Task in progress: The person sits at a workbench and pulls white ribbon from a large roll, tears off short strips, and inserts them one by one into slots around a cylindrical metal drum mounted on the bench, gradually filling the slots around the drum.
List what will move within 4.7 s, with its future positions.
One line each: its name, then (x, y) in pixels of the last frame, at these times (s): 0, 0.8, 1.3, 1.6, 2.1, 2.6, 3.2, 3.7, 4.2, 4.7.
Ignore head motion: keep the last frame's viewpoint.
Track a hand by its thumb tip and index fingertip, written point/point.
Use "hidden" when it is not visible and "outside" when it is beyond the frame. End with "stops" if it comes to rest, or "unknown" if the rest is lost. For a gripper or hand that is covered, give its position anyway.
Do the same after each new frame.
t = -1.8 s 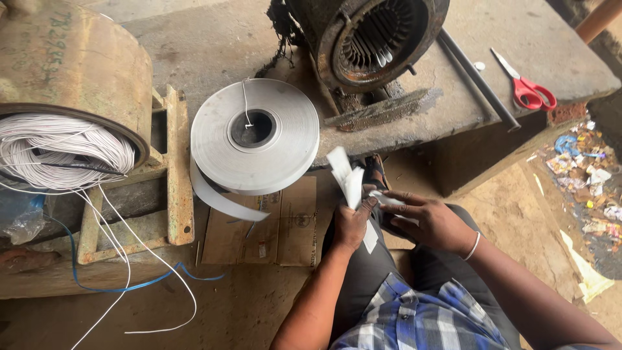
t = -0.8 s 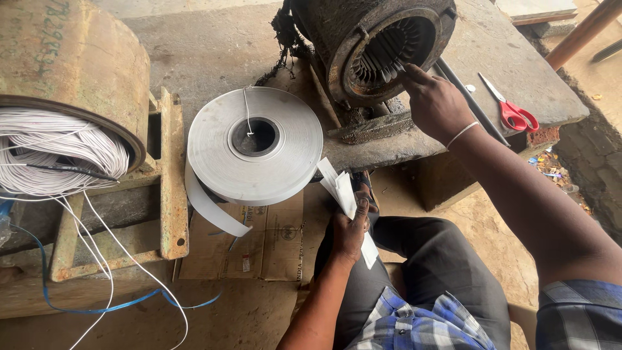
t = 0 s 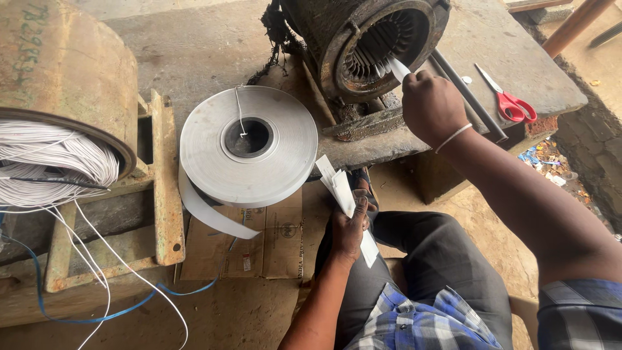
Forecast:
bundle of white paper strips: (347, 202) (355, 197) (360, 195) (365, 198) (366, 199) (365, 202) (367, 200) (370, 200) stops
folded white paper strip: (399, 70) (397, 61) (399, 56) stops
left hand: (365, 197)/(369, 189) (375, 195)/(375, 190) (382, 196)/(384, 193) (387, 200)/(387, 194) (388, 201)/(390, 200) (386, 202)/(388, 199) (389, 201)/(391, 198) (391, 201)/(393, 198) (393, 199)/(393, 197) (389, 195)/(393, 200)
right hand: (411, 91)/(415, 88) (407, 70)/(410, 73) (409, 64)/(417, 70) (414, 70)/(423, 61) (413, 63)/(424, 40) (407, 56)/(423, 47) (416, 56)/(416, 51) (415, 58)/(419, 53) (423, 55)/(423, 48) (415, 57)/(421, 51)

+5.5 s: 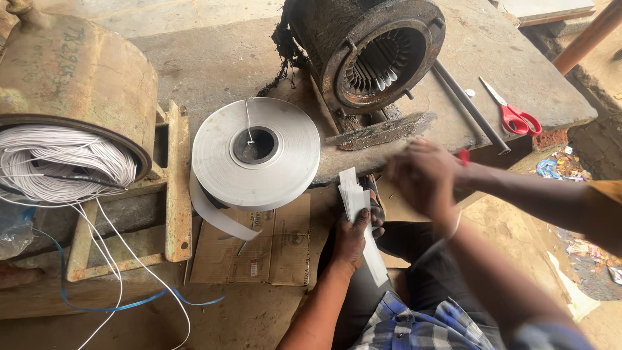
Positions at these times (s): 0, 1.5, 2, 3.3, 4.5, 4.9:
bundle of white paper strips: (360, 214) (379, 216) (351, 218) (344, 215) (353, 213) (358, 212)
folded white paper strip: hidden (405, 234) (401, 185) (371, 99) (373, 86) (374, 86)
left hand: (367, 210)/(375, 208) (400, 222)/(397, 220) (370, 214)/(366, 205) (363, 216)/(362, 209) (372, 212)/(371, 206) (377, 212)/(374, 206)
right hand: (392, 163)/(396, 159) (415, 248)/(413, 231) (412, 202)/(402, 174) (368, 109)/(369, 88) (377, 95)/(380, 100) (382, 97)/(386, 103)

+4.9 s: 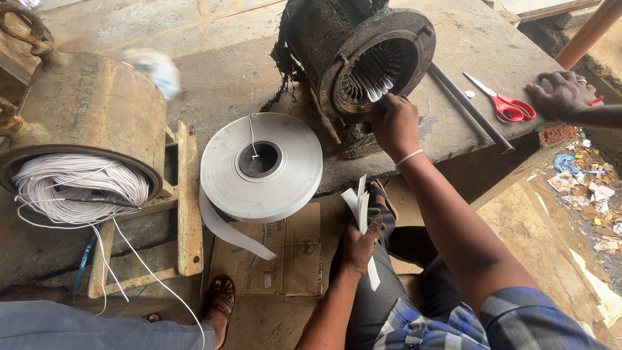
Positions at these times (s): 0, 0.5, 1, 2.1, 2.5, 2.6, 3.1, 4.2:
bundle of white paper strips: (362, 220) (361, 221) (362, 218) (370, 229) (383, 234) (387, 234) (407, 227) (382, 232)
folded white paper strip: hidden hidden hidden hidden (391, 223) (399, 224) (428, 218) (418, 238)
left hand: (381, 219)/(378, 213) (380, 220)/(379, 217) (359, 204)/(373, 201) (374, 216)/(384, 214) (399, 230)/(397, 226) (406, 236)/(403, 231) (422, 227)/(424, 227) (404, 232)/(397, 225)
right hand: (377, 106)/(382, 111) (381, 107)/(385, 100) (379, 99)/(388, 93) (392, 142)/(399, 146) (400, 224)/(401, 225) (405, 228)/(409, 232) (435, 219)/(431, 219) (419, 253)/(415, 236)

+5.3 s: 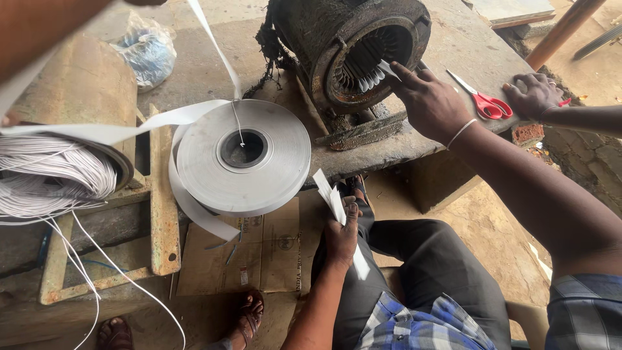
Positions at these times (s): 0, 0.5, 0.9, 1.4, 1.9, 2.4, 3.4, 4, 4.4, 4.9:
bundle of white paper strips: (339, 214) (341, 210) (342, 212) (345, 209) (349, 209) (352, 208) (362, 205) (366, 215) (366, 217) (375, 228)
left hand: (355, 206)/(357, 202) (356, 201)/(361, 200) (357, 203)/(363, 205) (360, 202)/(364, 202) (364, 202)/(368, 202) (371, 203)/(373, 204) (380, 201)/(380, 202) (372, 199)/(375, 201) (367, 199)/(373, 203) (379, 213)/(389, 216)
right hand: (414, 94)/(388, 80) (391, 92)/(382, 79) (394, 96)/(395, 76) (386, 86)/(390, 84) (393, 88)/(398, 82) (398, 82)/(402, 80) (401, 63)/(409, 53) (394, 66)/(407, 56) (393, 64)/(406, 55) (396, 68)/(412, 58)

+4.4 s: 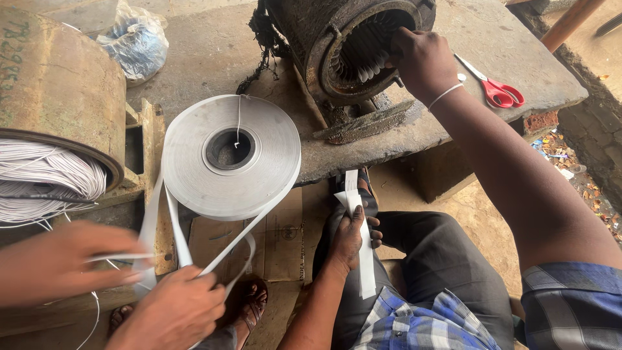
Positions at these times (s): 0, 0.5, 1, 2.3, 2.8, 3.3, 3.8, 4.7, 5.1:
bundle of white paper strips: (359, 224) (368, 236) (367, 242) (390, 235) (392, 240) (381, 235) (377, 233) (376, 235) (354, 232)
folded white paper strip: hidden hidden (379, 252) (420, 224) (424, 239) (419, 236) (414, 240) (413, 245) (395, 224)
left hand: (359, 206)/(367, 208) (371, 221)/(382, 223) (380, 230)/(378, 224) (415, 243)/(408, 224) (411, 241)/(407, 233) (406, 238)/(398, 233) (402, 235)/(396, 222) (402, 235)/(397, 228) (371, 222)/(370, 211)
right hand: (386, 60)/(400, 51) (389, 66)/(407, 54) (384, 251)/(389, 240) (434, 230)/(439, 228) (419, 250)/(422, 240) (420, 251)/(430, 244) (415, 247)/(412, 239) (416, 261)/(411, 240) (410, 244)/(395, 221)

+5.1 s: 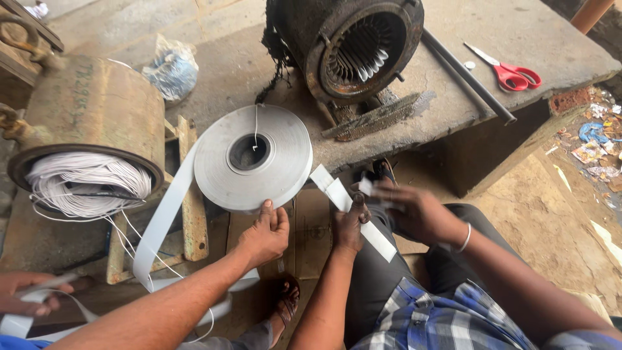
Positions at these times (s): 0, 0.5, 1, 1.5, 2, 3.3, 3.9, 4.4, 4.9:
bundle of white paper strips: (348, 206) (351, 208) (351, 205) (351, 203) (358, 197) (366, 190) (365, 193) (365, 192) (366, 207)
folded white paper strip: (374, 192) (350, 78) (348, 76) (349, 71) (357, 71) (365, 56) (361, 64) (357, 60) (356, 65)
left hand: (361, 196)/(363, 188) (365, 198)/(368, 195) (365, 196)/(369, 192) (367, 194)/(371, 191) (372, 189)/(375, 187) (382, 181)/(384, 181) (381, 186)/(382, 184) (377, 181)/(378, 178) (361, 183)/(377, 183)
right hand: (390, 210)/(374, 189) (354, 106)/(349, 76) (360, 100)/(345, 79) (356, 79)/(342, 50) (362, 88)/(368, 87) (367, 67)/(371, 73) (370, 71)/(378, 65) (363, 65)/(376, 63) (365, 81)/(379, 77)

